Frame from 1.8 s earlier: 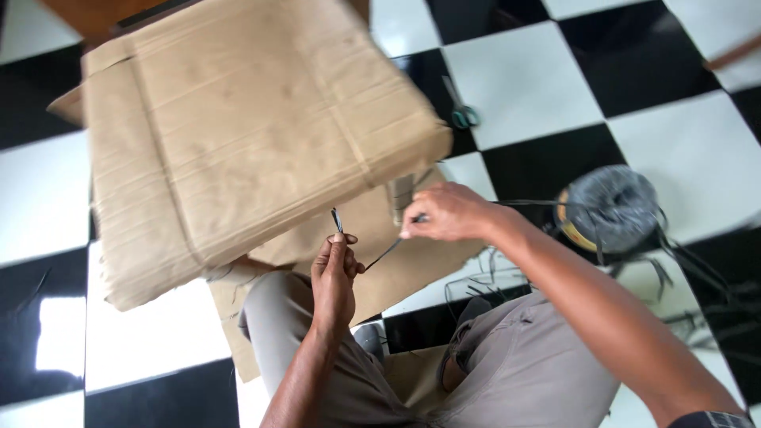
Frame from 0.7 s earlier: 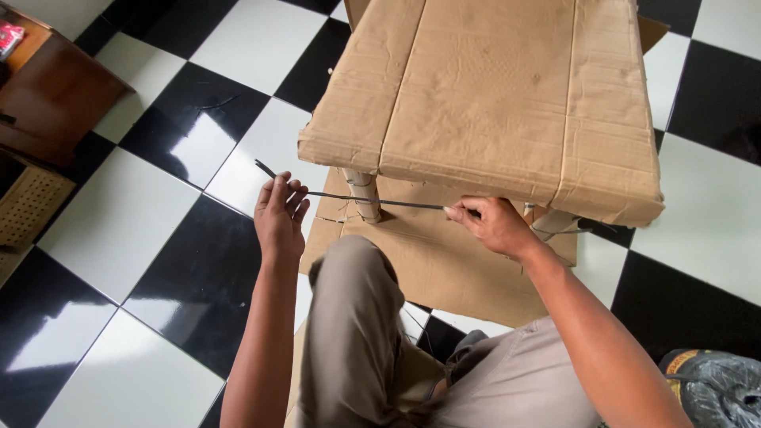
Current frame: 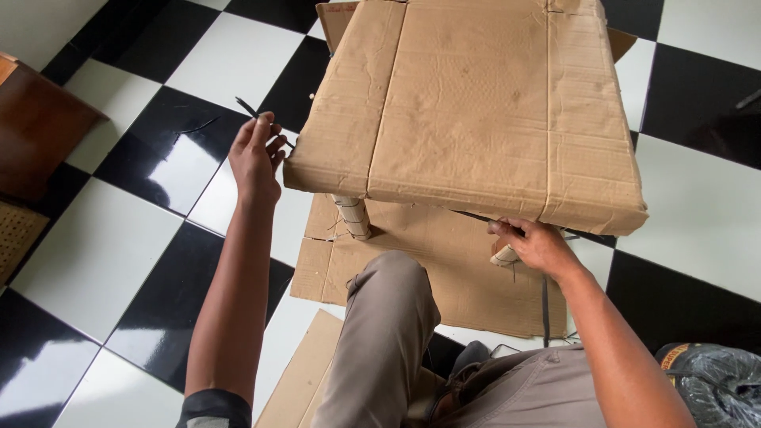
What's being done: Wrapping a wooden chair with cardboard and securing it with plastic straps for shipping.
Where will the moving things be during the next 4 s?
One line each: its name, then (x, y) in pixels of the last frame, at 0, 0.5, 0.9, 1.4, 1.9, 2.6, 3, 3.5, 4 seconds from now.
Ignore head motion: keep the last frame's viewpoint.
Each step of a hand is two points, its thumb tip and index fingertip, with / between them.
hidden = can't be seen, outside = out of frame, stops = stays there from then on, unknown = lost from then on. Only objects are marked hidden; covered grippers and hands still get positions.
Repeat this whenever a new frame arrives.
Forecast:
black plastic strap: (473, 216) (482, 232) (599, 245) (659, 210) (646, 193) (343, 145) (370, 153) (387, 169) (398, 170)
left hand: (263, 117)/(268, 116) (325, 118)/(322, 123) (331, 120)/(334, 117) (328, 111)/(328, 115) (347, 106)/(346, 108) (461, 134)/(461, 136) (519, 152)/(517, 153) (563, 173)/(555, 172) (594, 183)/(584, 183)
right hand: (488, 224)/(493, 229) (538, 239)/(534, 244) (613, 242)/(606, 239) (708, 218)/(704, 209) (683, 206)/(688, 192) (636, 205)/(631, 209) (664, 209)/(653, 209) (643, 205)/(634, 186) (618, 200)/(617, 198)

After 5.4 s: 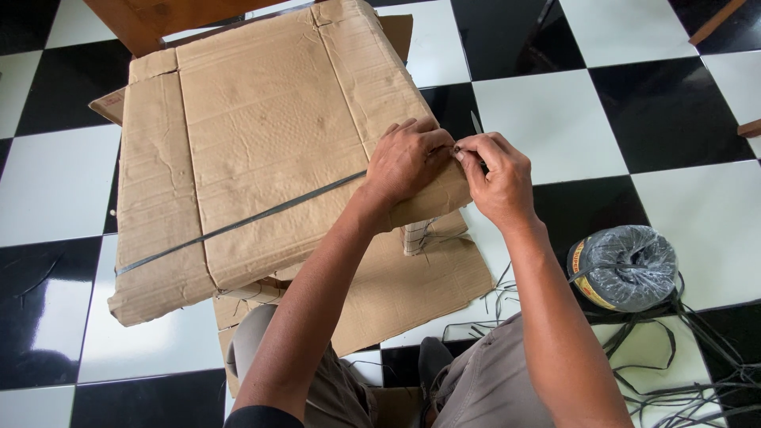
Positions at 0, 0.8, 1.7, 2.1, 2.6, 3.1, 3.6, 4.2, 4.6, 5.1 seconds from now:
black plastic strap: (271, 210) (271, 213) (267, 215) (267, 219) (270, 222) stops
left hand: (449, 152)/(445, 151) (443, 145)/(445, 142) (454, 156)/(451, 149) (453, 158)/(450, 150) (453, 162)/(447, 156) (449, 163)/(445, 156) (452, 164)/(443, 160) (460, 162)/(457, 159) (460, 168)/(453, 162) (455, 160)/(452, 153)
right hand: (461, 148)/(460, 149) (462, 153)/(457, 152) (470, 140)/(465, 128) (481, 132)/(483, 120) (493, 133)/(497, 137) (469, 142)/(460, 149) (481, 134)/(472, 143) (464, 136)/(459, 141) (463, 137)/(459, 139) (460, 157)/(458, 157)

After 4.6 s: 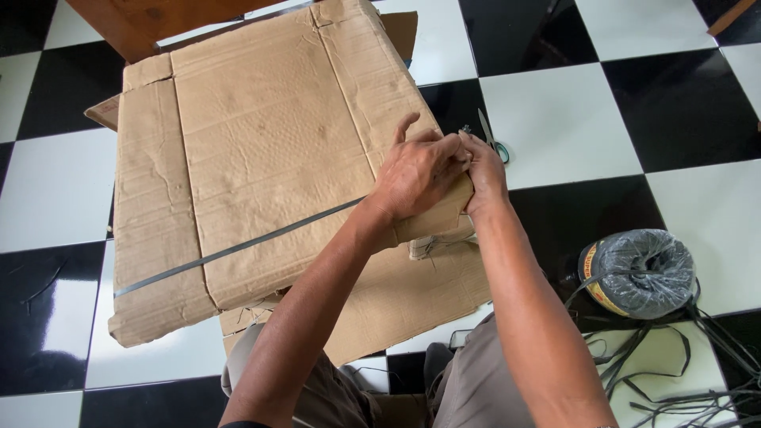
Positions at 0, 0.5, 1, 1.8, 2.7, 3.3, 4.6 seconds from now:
left hand: (460, 168)/(453, 161) (455, 159)/(451, 152) (454, 162)/(444, 152) (447, 164)/(442, 139) (442, 165)/(449, 130) (444, 165)/(443, 137) (429, 163)/(430, 158)
right hand: (463, 135)/(460, 137) (460, 155)/(458, 156) (459, 167)/(462, 164) (458, 166)/(463, 167) (459, 155)/(459, 153) (463, 159)/(459, 159) (456, 165)/(457, 169)

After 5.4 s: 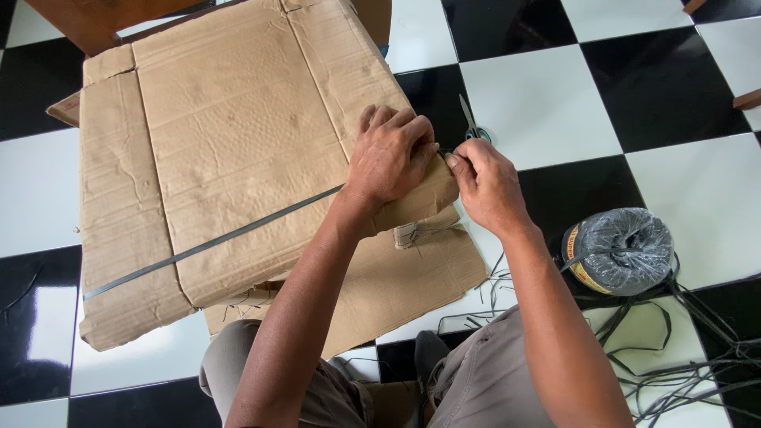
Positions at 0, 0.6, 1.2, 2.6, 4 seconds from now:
black plastic strap: (254, 225) (259, 216) (265, 207) (302, 199) (302, 199)
left hand: (430, 151)/(423, 145) (433, 149)/(424, 141) (443, 134)/(436, 141) (522, 279)/(521, 279) (486, 278)/(486, 279)
right hand: (451, 158)/(456, 164) (460, 165)/(466, 171) (467, 168)/(470, 169) (609, 236)/(608, 230) (601, 297)/(602, 299)

